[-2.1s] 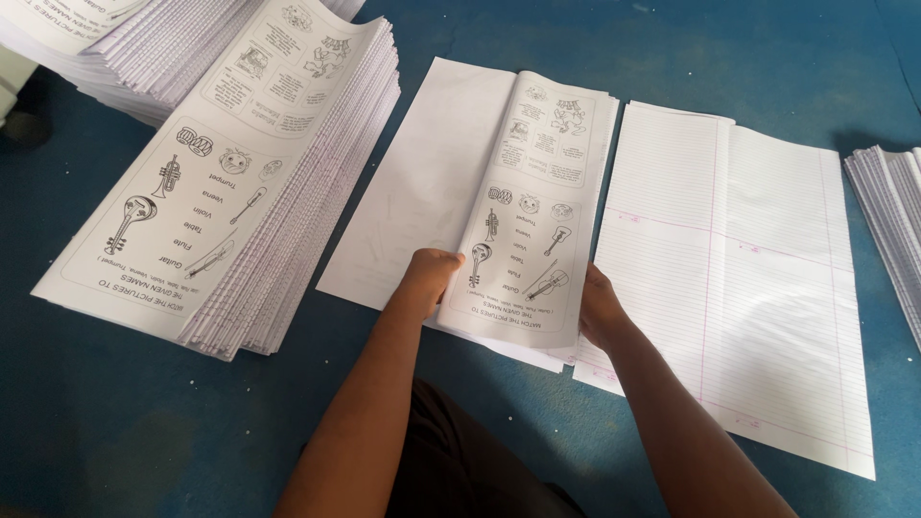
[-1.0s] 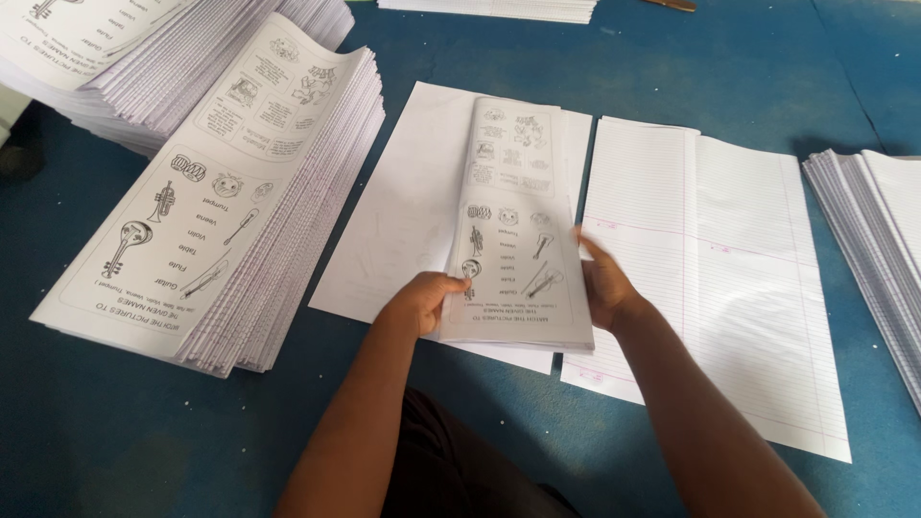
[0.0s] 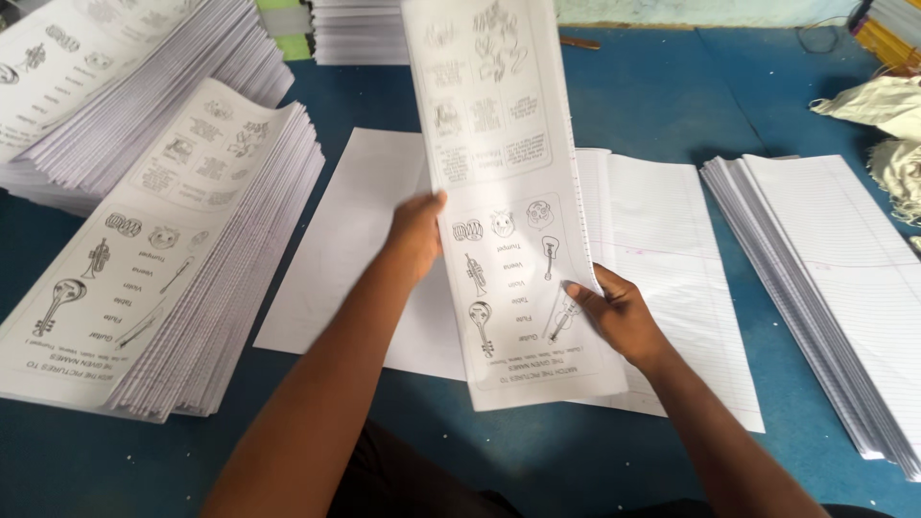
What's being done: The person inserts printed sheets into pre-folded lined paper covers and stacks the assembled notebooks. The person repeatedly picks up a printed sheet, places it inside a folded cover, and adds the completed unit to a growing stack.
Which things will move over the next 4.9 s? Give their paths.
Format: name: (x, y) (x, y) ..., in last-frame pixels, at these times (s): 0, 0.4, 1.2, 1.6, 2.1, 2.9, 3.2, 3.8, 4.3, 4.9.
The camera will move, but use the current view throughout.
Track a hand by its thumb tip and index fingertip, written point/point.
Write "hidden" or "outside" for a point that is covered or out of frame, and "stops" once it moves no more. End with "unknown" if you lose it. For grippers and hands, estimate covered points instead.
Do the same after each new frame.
folded notebook bundle with printed cover: (504, 194) (554, 170) (592, 179) (593, 167) (583, 177) (508, 164) (389, 160) (177, 189) (119, 236) (121, 238)
left hand: (449, 182)/(463, 186) (482, 173)/(494, 163) (507, 253)/(519, 252) (511, 267)/(524, 263) (504, 284)/(515, 281) (420, 241)/(416, 228) (310, 230)/(310, 228) (96, 243)/(103, 233) (62, 278)/(62, 272) (62, 273)/(35, 264)
right hand: (566, 287)/(557, 275) (605, 267)/(607, 251) (606, 264)/(610, 248) (607, 264)/(611, 249) (594, 285)/(595, 273) (506, 275)/(516, 255) (393, 266)/(406, 251) (170, 297)/(205, 256) (110, 316)/(166, 257) (119, 324)/(191, 266)

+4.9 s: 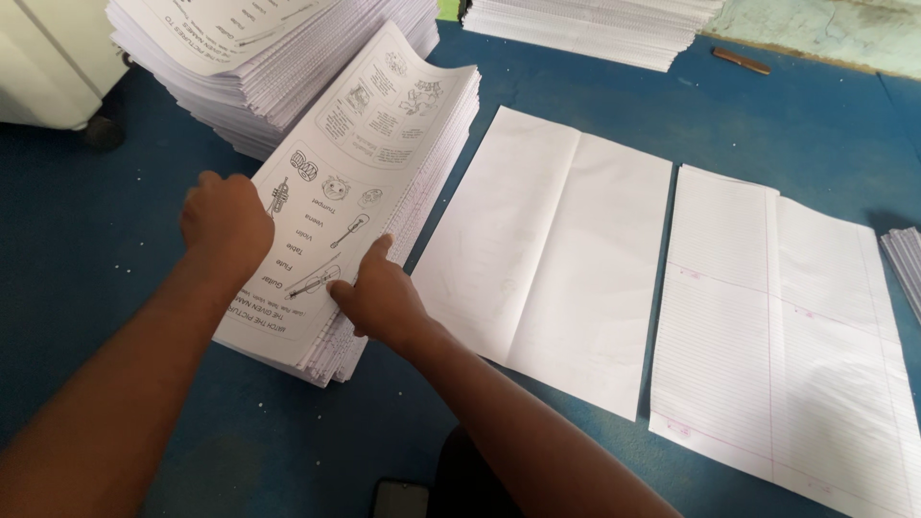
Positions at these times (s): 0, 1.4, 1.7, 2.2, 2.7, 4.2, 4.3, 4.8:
folded notebook bundle with printed cover: (334, 190) (596, 182) stops
large creased lined sheet: (780, 305) (780, 305) (780, 305) (780, 305) (776, 312) (760, 310) stops
left hand: (263, 211)/(239, 196) (668, 391)/(650, 386) (693, 408)/(678, 411) (717, 412)/(703, 414) (738, 420)/(723, 404) (709, 379)/(695, 384) stops
right hand: (334, 285)/(396, 235) (719, 410)/(722, 388) (734, 473)/(737, 438) (729, 478)/(733, 454) (729, 469)/(740, 453) outside outside outside

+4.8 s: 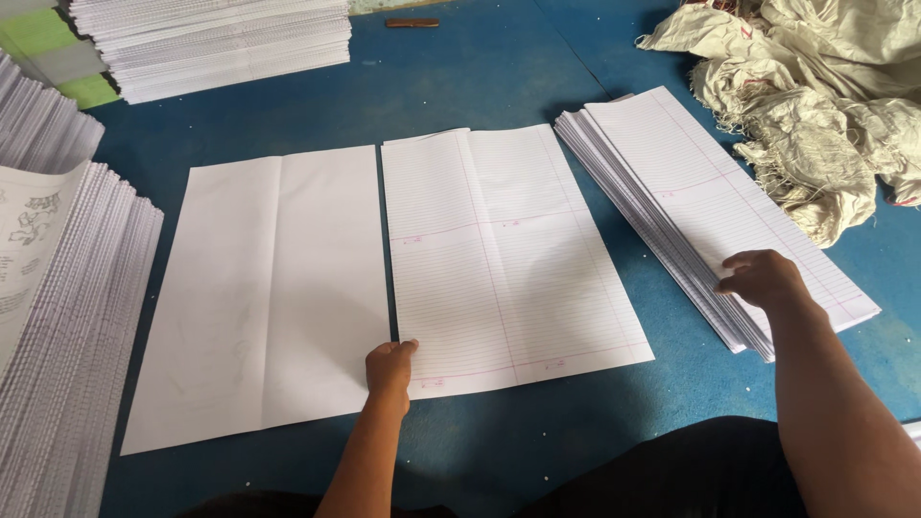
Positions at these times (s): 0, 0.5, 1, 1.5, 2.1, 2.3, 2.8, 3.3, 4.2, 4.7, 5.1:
folded section of lined paper: (708, 184) (706, 191) (696, 194) (675, 195) (662, 198) (659, 193) (592, 191) (555, 210) stops
large creased lined sheet: (494, 233) (494, 233) (491, 234) (492, 233) (491, 234) (491, 235) (489, 235) (462, 242) stops
right hand: (709, 289)/(717, 262) (696, 271)/(705, 263) (719, 272)/(789, 278) (702, 275)/(772, 287) (711, 265)/(720, 280) (709, 256)/(706, 254) (655, 245)/(643, 230) (614, 258)/(608, 242) (610, 265)/(603, 248) stops

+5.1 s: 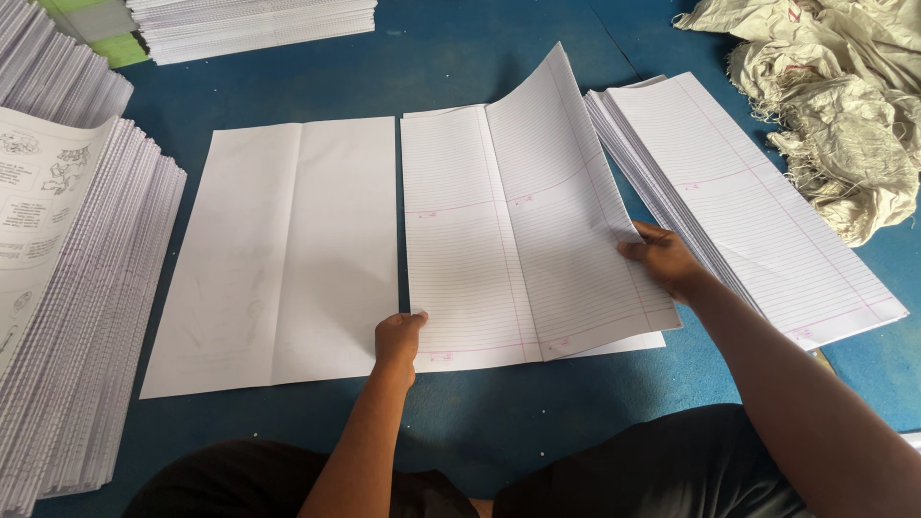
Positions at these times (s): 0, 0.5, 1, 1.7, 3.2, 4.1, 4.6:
large creased lined sheet: (472, 216) (471, 216) (470, 217) (472, 213) (518, 210) (597, 343) hidden
left hand: (427, 305)/(431, 314) (427, 307)/(430, 315) (426, 307)/(430, 314) (432, 299)/(435, 305) (523, 290)/(518, 289) (548, 283)/(543, 293) (539, 292)/(533, 299)
right hand: (622, 245)/(615, 227) (618, 248)/(613, 232) (619, 248)/(613, 230) (614, 251)/(617, 232) (619, 253)/(619, 248) (611, 245)/(620, 259) (606, 241)/(610, 258)

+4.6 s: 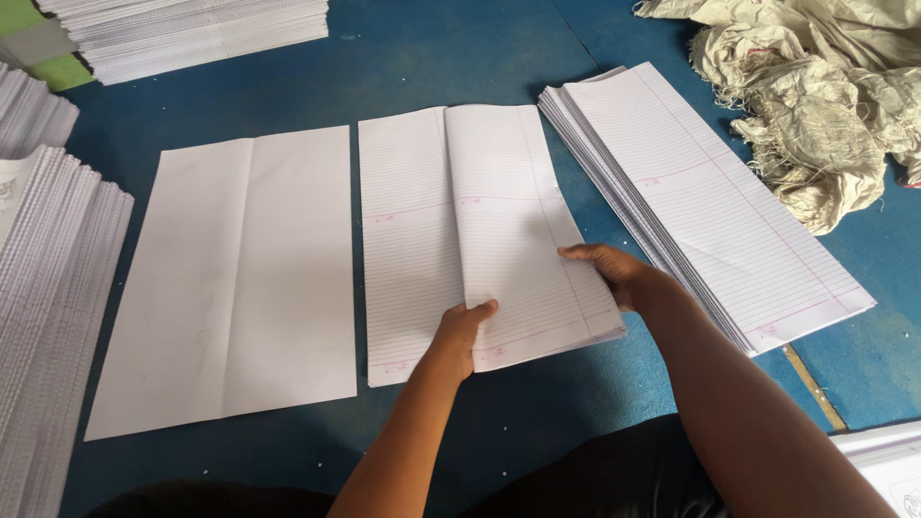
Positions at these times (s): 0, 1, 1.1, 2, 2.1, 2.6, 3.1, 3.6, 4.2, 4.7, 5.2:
folded section of lined paper: (515, 204) (440, 195) (435, 215) (443, 225) (440, 222) (378, 205) (296, 233) stops
left hand: (495, 302)/(493, 308) (399, 289)/(406, 292) (389, 295)/(401, 301) (419, 321)/(420, 317) (418, 315)/(418, 309) (318, 291)/(328, 297) (109, 380)/(96, 380) (147, 371)/(82, 376) (108, 377)/(95, 381) (94, 373)/(90, 380) (102, 367)/(87, 367)
right hand: (560, 246)/(570, 261) (480, 274)/(494, 267) (482, 283)/(493, 276) (485, 302)/(497, 293) (484, 300)/(497, 286) (426, 290)/(436, 275) (343, 317)/(353, 306) stops

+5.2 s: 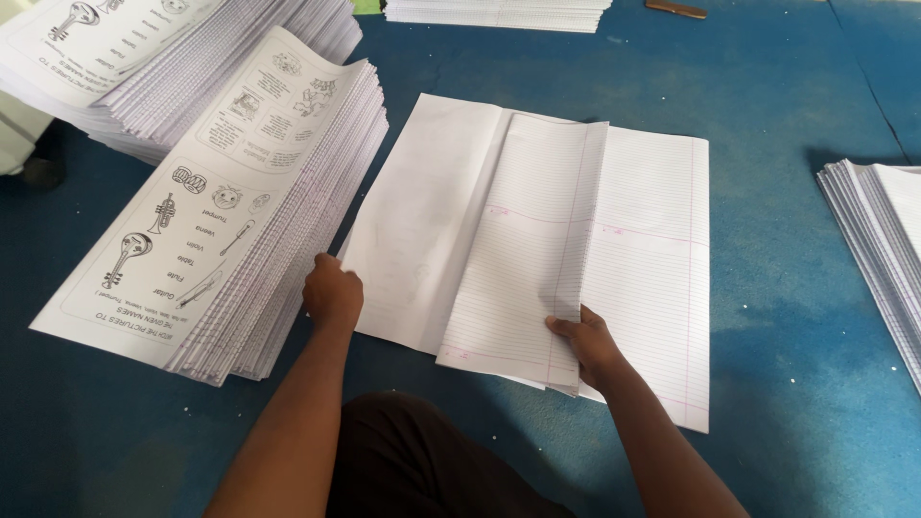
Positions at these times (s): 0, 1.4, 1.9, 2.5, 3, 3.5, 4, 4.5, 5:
folded section of lined paper: (538, 224) (531, 237) (538, 245) (549, 252) (567, 234) (569, 224) (573, 221) hidden hidden
printed cover sheet with blank inside: (468, 219) (489, 189) (497, 206) (500, 212) (509, 226) (508, 228) (513, 225) (515, 222) (541, 211)
left hand: (349, 268)/(335, 262) (469, 298)/(444, 294) (489, 299)/(464, 296) (509, 309)/(489, 308) (492, 290)/(487, 293) (432, 274)/(436, 285) (449, 279)/(445, 283) (460, 275)/(465, 279) (501, 247)/(508, 252)
right hand: (550, 319)/(554, 311) (530, 306)/(534, 298) (523, 299)/(526, 290) (529, 292)/(529, 290) (523, 296)/(529, 298) (529, 315)/(531, 303) (531, 289)/(532, 301) (536, 287)/(535, 297) (624, 257)/(590, 275)

